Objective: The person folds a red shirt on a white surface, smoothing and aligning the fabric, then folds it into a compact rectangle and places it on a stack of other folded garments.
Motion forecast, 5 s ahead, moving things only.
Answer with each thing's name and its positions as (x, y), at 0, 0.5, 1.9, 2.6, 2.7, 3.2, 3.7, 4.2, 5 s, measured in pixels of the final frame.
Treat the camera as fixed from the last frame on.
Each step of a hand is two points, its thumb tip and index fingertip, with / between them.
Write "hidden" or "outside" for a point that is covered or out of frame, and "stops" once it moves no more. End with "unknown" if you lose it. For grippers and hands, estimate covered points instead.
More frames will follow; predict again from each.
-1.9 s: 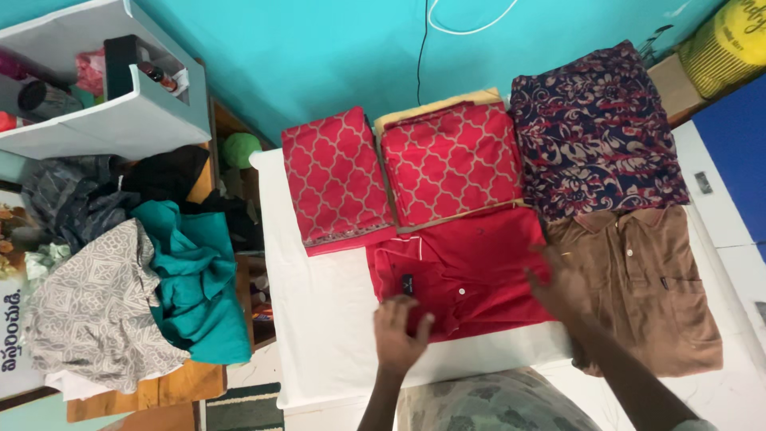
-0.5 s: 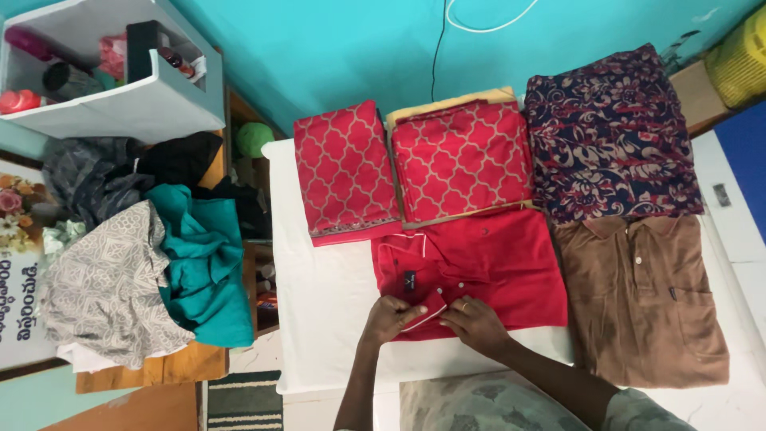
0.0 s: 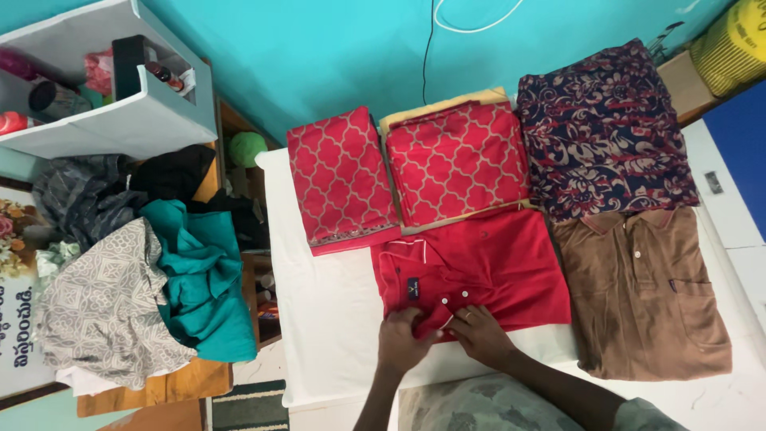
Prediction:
left hand: (436, 331)/(421, 318) (427, 312)/(419, 308) (392, 256)/(382, 248) (381, 254)/(377, 246) (397, 257)/(393, 245) (427, 267)/(421, 251) (449, 246)/(459, 220) (474, 261)/(462, 256) (447, 242)/(443, 223)
right hand: (456, 334)/(448, 325) (485, 318)/(485, 309) (499, 256)/(498, 249) (514, 215)/(517, 205) (502, 229)/(506, 212) (491, 256)/(493, 233) (499, 239)/(497, 225) (488, 266)/(483, 240) (512, 255)/(516, 229)

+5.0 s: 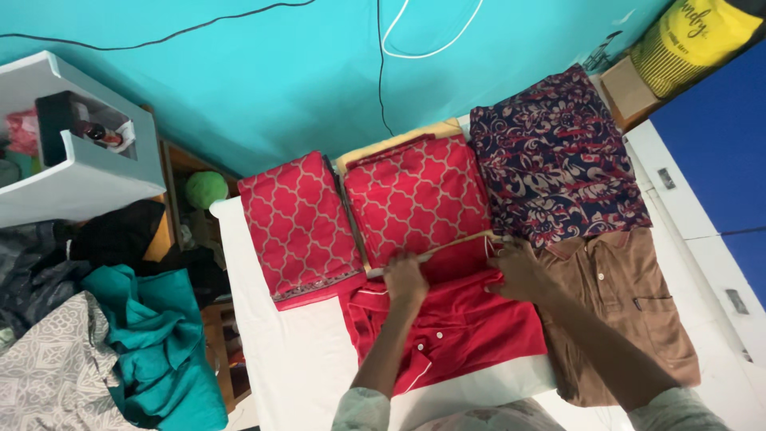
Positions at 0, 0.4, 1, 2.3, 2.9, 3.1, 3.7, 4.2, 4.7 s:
left hand: (420, 278)/(415, 259) (411, 288)/(408, 278) (387, 286)/(389, 273) (480, 272)/(479, 273) (485, 288)/(488, 285) (490, 289)/(495, 287) (447, 283)/(440, 263) (399, 286)/(385, 283) (393, 298)/(381, 280)
right hand: (486, 290)/(488, 262) (486, 293)/(482, 266) (487, 292)/(482, 265) (498, 290)/(495, 278) (500, 285)/(497, 274) (502, 286)/(498, 274) (493, 246)/(493, 241) (473, 290)/(471, 261) (474, 289)/(471, 260)

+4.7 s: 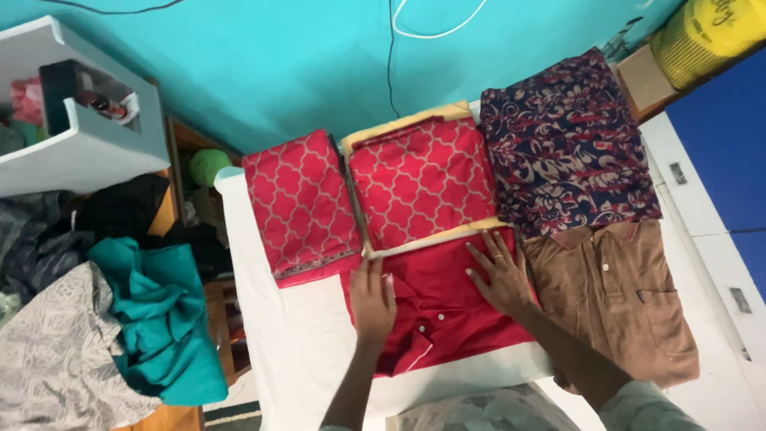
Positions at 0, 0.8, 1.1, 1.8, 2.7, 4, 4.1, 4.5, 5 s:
red polo shirt: (440, 304) (440, 305) (440, 306) (438, 308) (437, 310) (438, 304) (437, 303) (448, 315) (451, 316)
left hand: (389, 279)/(378, 261) (398, 326)/(385, 330) (398, 322)/(383, 330) (377, 352)/(371, 354) (408, 336)/(393, 307) (370, 336)/(363, 333) (372, 336)/(363, 328) (370, 337)/(359, 320) (381, 327)/(371, 302)
right hand: (470, 272)/(469, 244) (438, 350)/(426, 329) (433, 364)/(430, 343) (425, 357)/(423, 348) (446, 325)/(444, 291) (497, 287)/(504, 272) (496, 289)/(495, 280) (511, 313)/(504, 297) (516, 322)/(524, 298)

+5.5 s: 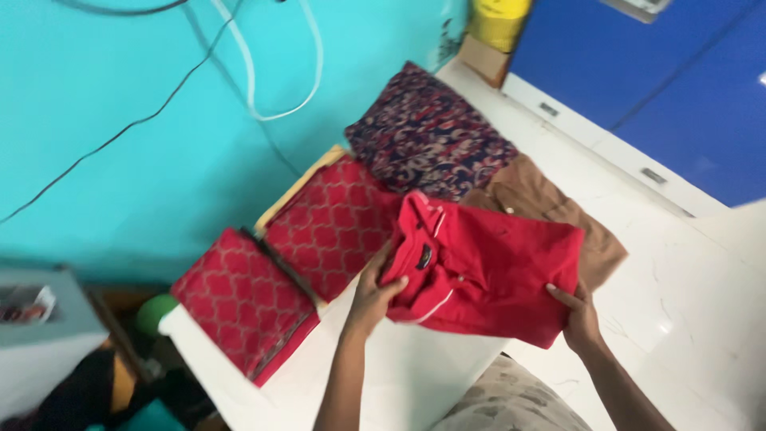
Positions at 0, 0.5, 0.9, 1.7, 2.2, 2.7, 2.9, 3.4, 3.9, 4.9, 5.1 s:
red polo shirt: (483, 268) (532, 242) (536, 248) (533, 245) (523, 252) (523, 252) (523, 252) (523, 252) (523, 252) (523, 252) (538, 249)
folded navy floral garment: (427, 135) (427, 135) (427, 135) (427, 135) (427, 135) (417, 142) (417, 146) (415, 139) (412, 122) (414, 128) (414, 128)
left hand: (406, 279)/(395, 240) (468, 197)/(463, 183) (461, 191)/(444, 186) (544, 303)/(528, 312) (477, 287)/(474, 292) (413, 205)/(401, 213) (409, 216)/(410, 232) (411, 203)/(414, 205) (407, 172)/(401, 185) (468, 236)/(436, 221) (471, 228)/(460, 207)
right hand: (549, 286)/(554, 263) (596, 276)/(590, 272) (618, 279)/(617, 278) (580, 239)/(597, 231) (564, 218)/(577, 197) (459, 149)/(476, 134) (456, 152)/(461, 145) (456, 149)/(459, 146) (448, 124)/(448, 113) (510, 188)/(520, 168) (517, 191)/(520, 172)

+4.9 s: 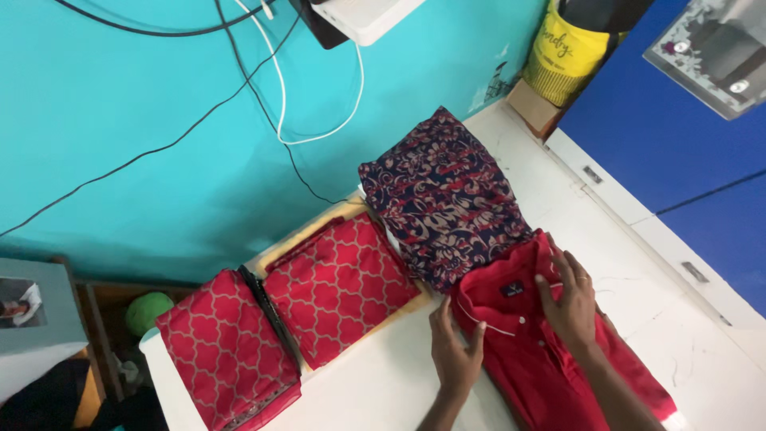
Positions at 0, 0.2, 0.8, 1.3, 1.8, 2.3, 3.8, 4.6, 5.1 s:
left hand: (483, 323)/(451, 297) (488, 314)/(479, 289) (490, 291)/(475, 288) (470, 278)/(466, 276) (466, 305)/(468, 308) (475, 317)/(474, 319) (488, 355)/(496, 357) (483, 364)/(486, 364) (519, 392)/(516, 404)
right hand: (538, 275)/(553, 255) (545, 280)/(552, 259) (491, 314)/(495, 305) (487, 314)/(487, 300) (479, 295)/(481, 278) (474, 288)/(478, 276) (494, 321)/(500, 315) (490, 317)/(504, 296) (500, 323)/(511, 298)

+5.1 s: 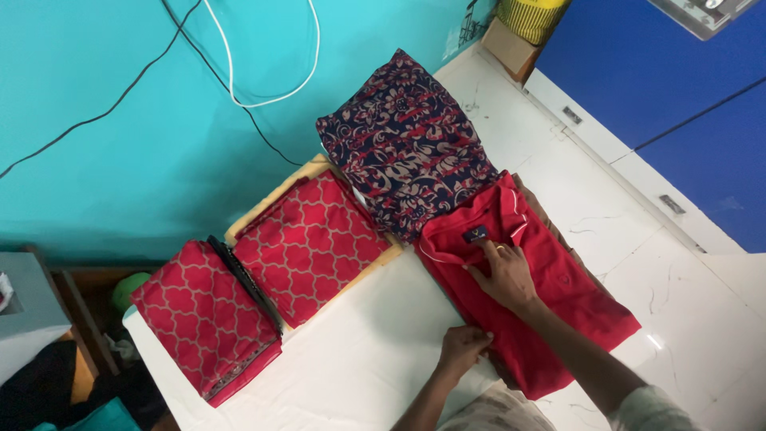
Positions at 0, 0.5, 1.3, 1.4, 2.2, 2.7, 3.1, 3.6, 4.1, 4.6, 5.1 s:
left hand: (491, 333)/(489, 344) (476, 321)/(466, 329) (498, 300)/(484, 268) (490, 284)/(484, 261) (478, 250)/(480, 246) (474, 230)/(474, 225) (473, 228)/(472, 222) (501, 213)/(505, 191) (487, 184)/(481, 178) (487, 236)/(480, 207) (483, 251)/(471, 220)
right hand: (468, 269)/(479, 243) (487, 261)/(494, 243) (520, 278)/(531, 254) (524, 269)/(531, 255) (496, 244)/(508, 231) (497, 241)/(497, 229) (501, 260)/(503, 243) (524, 212)/(529, 201) (518, 200)/(525, 203) (499, 239)/(511, 209) (488, 253)/(504, 221)

